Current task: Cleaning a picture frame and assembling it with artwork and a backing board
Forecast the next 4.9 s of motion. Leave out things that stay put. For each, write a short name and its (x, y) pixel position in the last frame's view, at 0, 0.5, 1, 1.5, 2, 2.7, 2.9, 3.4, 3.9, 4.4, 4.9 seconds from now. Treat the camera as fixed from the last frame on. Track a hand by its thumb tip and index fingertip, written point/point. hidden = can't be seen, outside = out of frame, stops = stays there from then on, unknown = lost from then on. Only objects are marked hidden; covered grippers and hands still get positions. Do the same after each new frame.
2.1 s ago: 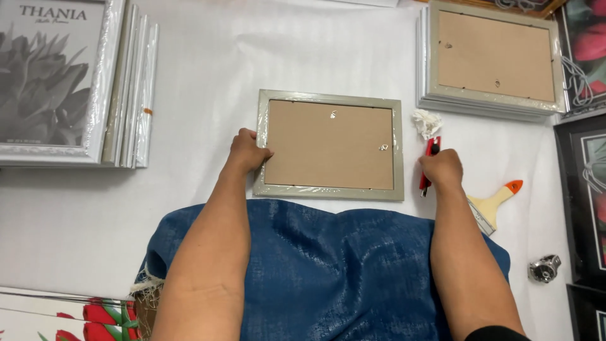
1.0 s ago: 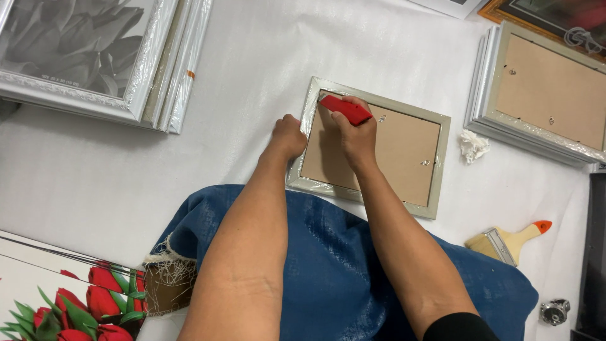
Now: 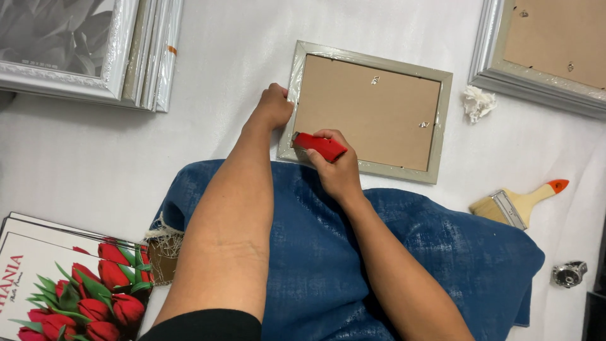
red utility knife: (319, 145) (311, 123) (375, 102) (472, 95) (466, 114) (453, 142) (452, 142) (329, 119) (354, 126) (437, 143) (461, 133)
right hand: (306, 152)/(315, 135) (305, 132)/(304, 124) (360, 107)/(363, 105) (455, 100)/(467, 80) (451, 128)/(455, 112) (446, 160)/(445, 156) (446, 158)/(446, 156) (327, 135)/(316, 120) (354, 139)/(343, 128) (435, 156)/(422, 143) (455, 148)/(442, 135)

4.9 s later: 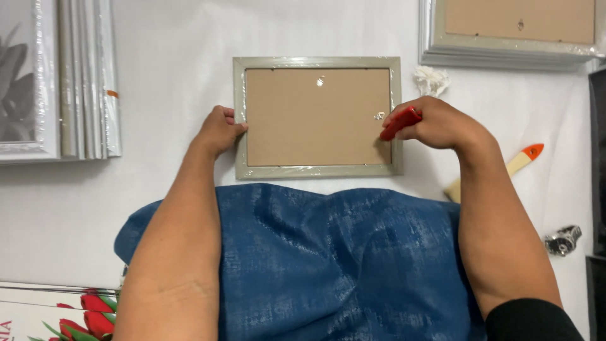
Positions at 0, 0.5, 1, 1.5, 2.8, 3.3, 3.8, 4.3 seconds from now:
red utility knife: (401, 123) (260, 97) (302, 92) (363, 92) (444, 134) stops
right hand: (400, 138)/(387, 128) (278, 111)/(253, 92) (304, 101)/(292, 87) (357, 102)/(354, 85) (435, 137)/(454, 129) (379, 115)/(382, 112) (377, 120)/(382, 121) (379, 117)/(380, 121)

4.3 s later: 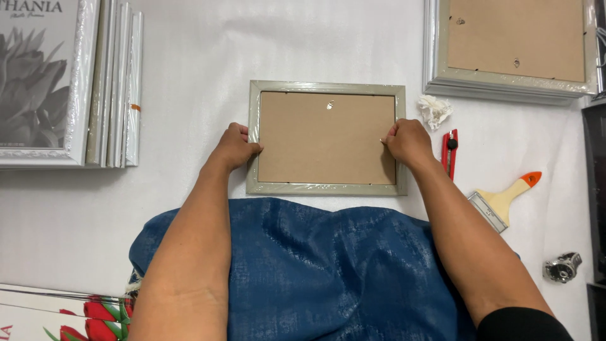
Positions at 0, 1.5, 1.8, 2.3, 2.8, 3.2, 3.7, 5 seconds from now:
left hand: (258, 150)/(249, 136) (290, 118)/(282, 96) (289, 118)/(281, 96) (288, 118)/(280, 96) (267, 136)/(259, 136) (259, 140)/(255, 139) (256, 145)/(256, 138) (285, 175)/(286, 175)
right hand: (389, 141)/(390, 144) (361, 113)/(372, 97) (360, 112)/(371, 96) (359, 112)/(370, 96) (399, 134)/(404, 137) (400, 137)/(404, 136) (394, 145)/(398, 142) (362, 177)/(366, 180)

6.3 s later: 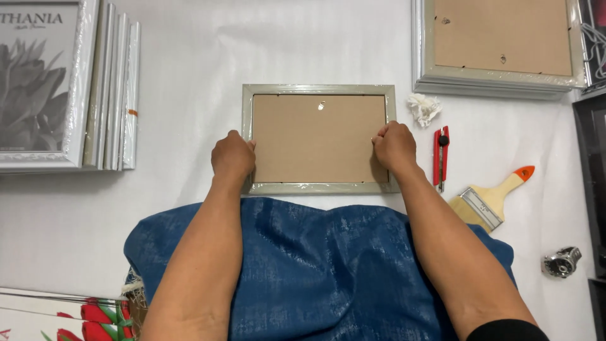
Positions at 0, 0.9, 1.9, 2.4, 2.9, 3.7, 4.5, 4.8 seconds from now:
brown backing board: (320, 138) (329, 120) (374, 169) (458, 259) (545, 310) outside outside outside
left hand: (251, 144)/(238, 147) (246, 121)/(241, 118) (300, 156)/(307, 156) (390, 235)/(392, 238) (511, 268)/(503, 269) outside outside outside
right hand: (376, 140)/(381, 142) (406, 117)/(401, 113) (472, 189)/(457, 184) (575, 315)/(552, 299) outside outside outside outside

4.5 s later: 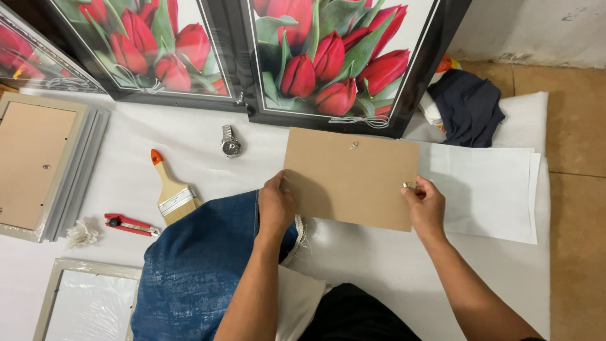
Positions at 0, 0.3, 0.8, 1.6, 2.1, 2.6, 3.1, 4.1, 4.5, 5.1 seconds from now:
grey-beige picture frame: (90, 313) (90, 313) (90, 313) (90, 313) (90, 313) (90, 313) (90, 313) (90, 313) outside outside
brown backing board: (348, 179) (337, 176) (337, 175) (224, 249) stops
clear plastic film: (92, 309) (92, 309) (92, 309) (92, 309) (92, 309) (92, 309) (92, 309) (92, 309) outside outside
left hand: (283, 191)/(280, 172) (275, 194)/(267, 172) (276, 188)/(261, 166) (223, 205)/(197, 189) (86, 287)/(54, 284) outside outside outside outside outside
right hand: (401, 191)/(414, 180) (385, 189)/(399, 176) (372, 182)/(388, 165) (313, 182)/(316, 163) (203, 203)/(197, 184) (71, 299)/(57, 283) outside outside outside outside

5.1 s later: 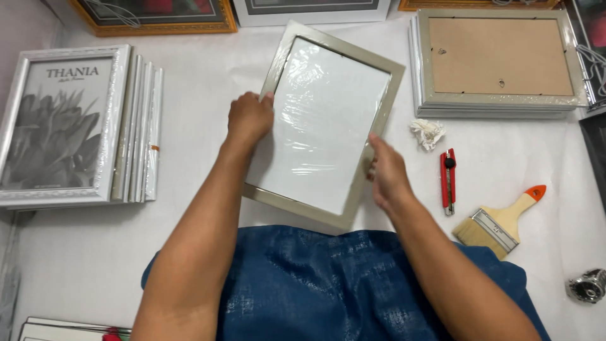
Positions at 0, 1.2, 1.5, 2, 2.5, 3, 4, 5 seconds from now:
grey-beige picture frame: (320, 125) (322, 163) stops
clear plastic film: (320, 125) (319, 163) (324, 161) (324, 161) (321, 161) (322, 152) (324, 135) (320, 44)
left hand: (268, 98)/(261, 106) (332, 202)/(314, 210) (294, 164)/(263, 162) (275, 183)/(245, 173) (282, 187)/(272, 188) (283, 178)/(277, 180) (268, 134)/(265, 142) (258, 56)/(267, 66)
right hand: (371, 133)/(369, 141) (330, 124)/(345, 104) (401, 169)/(406, 169) (388, 184)/(407, 187) (363, 184)/(377, 178) (373, 170)/(377, 172) (393, 147)/(403, 144) (397, 57)/(388, 39)

